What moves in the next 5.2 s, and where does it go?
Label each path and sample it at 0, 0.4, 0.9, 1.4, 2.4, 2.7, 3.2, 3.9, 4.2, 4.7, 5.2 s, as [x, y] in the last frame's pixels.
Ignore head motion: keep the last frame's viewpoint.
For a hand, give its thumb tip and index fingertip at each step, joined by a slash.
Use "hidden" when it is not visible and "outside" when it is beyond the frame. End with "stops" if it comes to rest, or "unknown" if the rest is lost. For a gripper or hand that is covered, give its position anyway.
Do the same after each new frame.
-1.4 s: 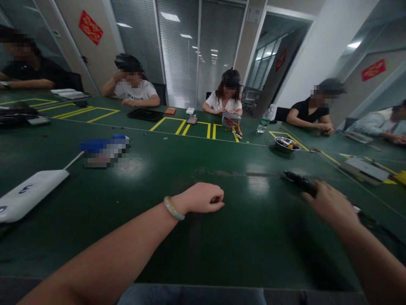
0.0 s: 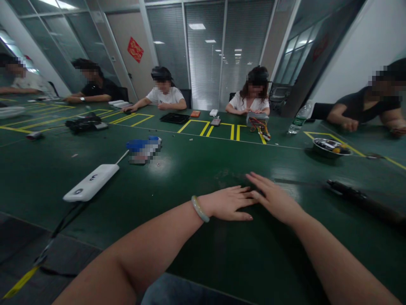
black corded electric screwdriver: [371, 204] [371, 204] [371, 204] [329, 199] [239, 187] [228, 186] [235, 186] [220, 185] [220, 184] [224, 186] [223, 186]

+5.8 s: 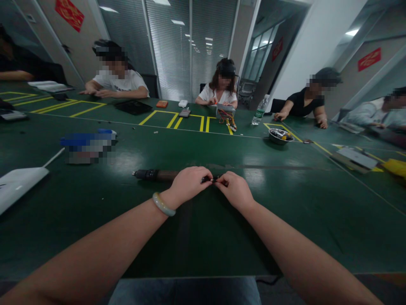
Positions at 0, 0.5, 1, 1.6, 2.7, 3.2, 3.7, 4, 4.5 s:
black corded electric screwdriver: [173, 176] [170, 176] [169, 175] [176, 176] [332, 191] [336, 191] [336, 191] [336, 191] [324, 186]
left hand: [212, 182]/[212, 178] [211, 183]/[211, 180] [210, 180]/[210, 180] [212, 205]/[213, 206] [211, 192]/[217, 180] [211, 196]/[218, 182] [208, 197]/[218, 178] stops
right hand: [217, 184]/[218, 185] [217, 180]/[214, 180] [216, 179]/[210, 177] [222, 176]/[219, 175] [371, 216]/[368, 212] [204, 191]/[209, 162] [183, 199]/[180, 172] [212, 174]/[214, 153] unknown

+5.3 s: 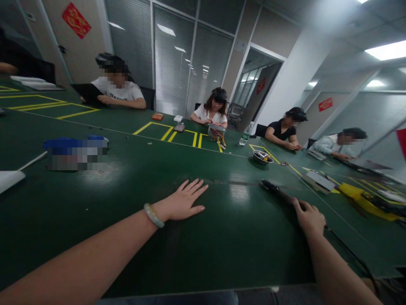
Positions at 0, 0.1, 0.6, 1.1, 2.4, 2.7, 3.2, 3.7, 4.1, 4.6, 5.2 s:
black corded electric screwdriver: [287, 198] [275, 192] [180, 183] [179, 183] [169, 182] stops
left hand: [204, 208]/[208, 187] [204, 208]/[208, 185] [200, 200]/[206, 175] [200, 193]/[203, 181] [196, 191]/[198, 189] [196, 195]/[198, 193] stops
right hand: [293, 200]/[298, 202] [281, 195]/[284, 197] [196, 188]/[194, 181] [223, 201]/[227, 196] [223, 198]/[224, 198] [215, 201]/[213, 199] [214, 201]/[214, 199] [205, 195]/[203, 192] [205, 195]/[204, 194] stops

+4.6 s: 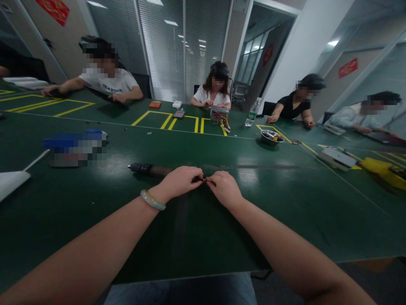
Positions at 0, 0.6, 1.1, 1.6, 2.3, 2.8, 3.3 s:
left hand: [201, 183]/[202, 180] [201, 182]/[202, 181] [202, 180]/[203, 179] [203, 179]/[203, 179] [203, 180]/[202, 179] [200, 180]/[204, 177] [201, 204]/[204, 210]

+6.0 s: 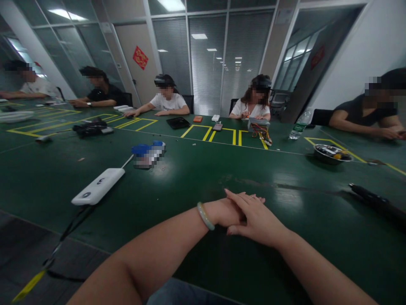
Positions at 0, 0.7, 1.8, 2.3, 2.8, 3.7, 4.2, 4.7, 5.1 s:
black corded electric screwdriver: [387, 208] [387, 208] [387, 208] [387, 208] [270, 190] [218, 183] stops
left hand: [245, 229]/[264, 208] [257, 235]/[266, 206] [258, 235]/[266, 206] [259, 233]/[268, 206] [259, 232]/[268, 201] [242, 193]/[246, 179] [237, 197]/[244, 185] [247, 197]/[249, 192] [248, 197]/[249, 193]
right hand: [227, 235]/[225, 191] [344, 184]/[343, 178] unknown

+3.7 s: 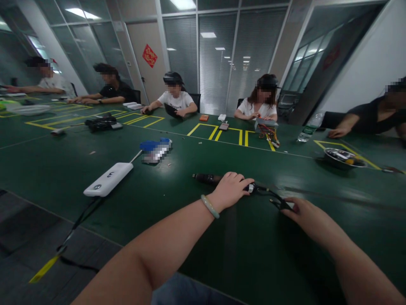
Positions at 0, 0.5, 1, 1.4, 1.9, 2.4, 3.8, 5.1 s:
left hand: [249, 194]/[253, 180] [244, 197]/[252, 186] [254, 198]/[256, 193] stops
right hand: [284, 208]/[284, 201] [277, 199]/[273, 198] [268, 195]/[265, 193] [267, 195]/[264, 192] [264, 197]/[265, 196] [262, 198]/[263, 198] [262, 196]/[262, 197] [261, 195]/[260, 197]

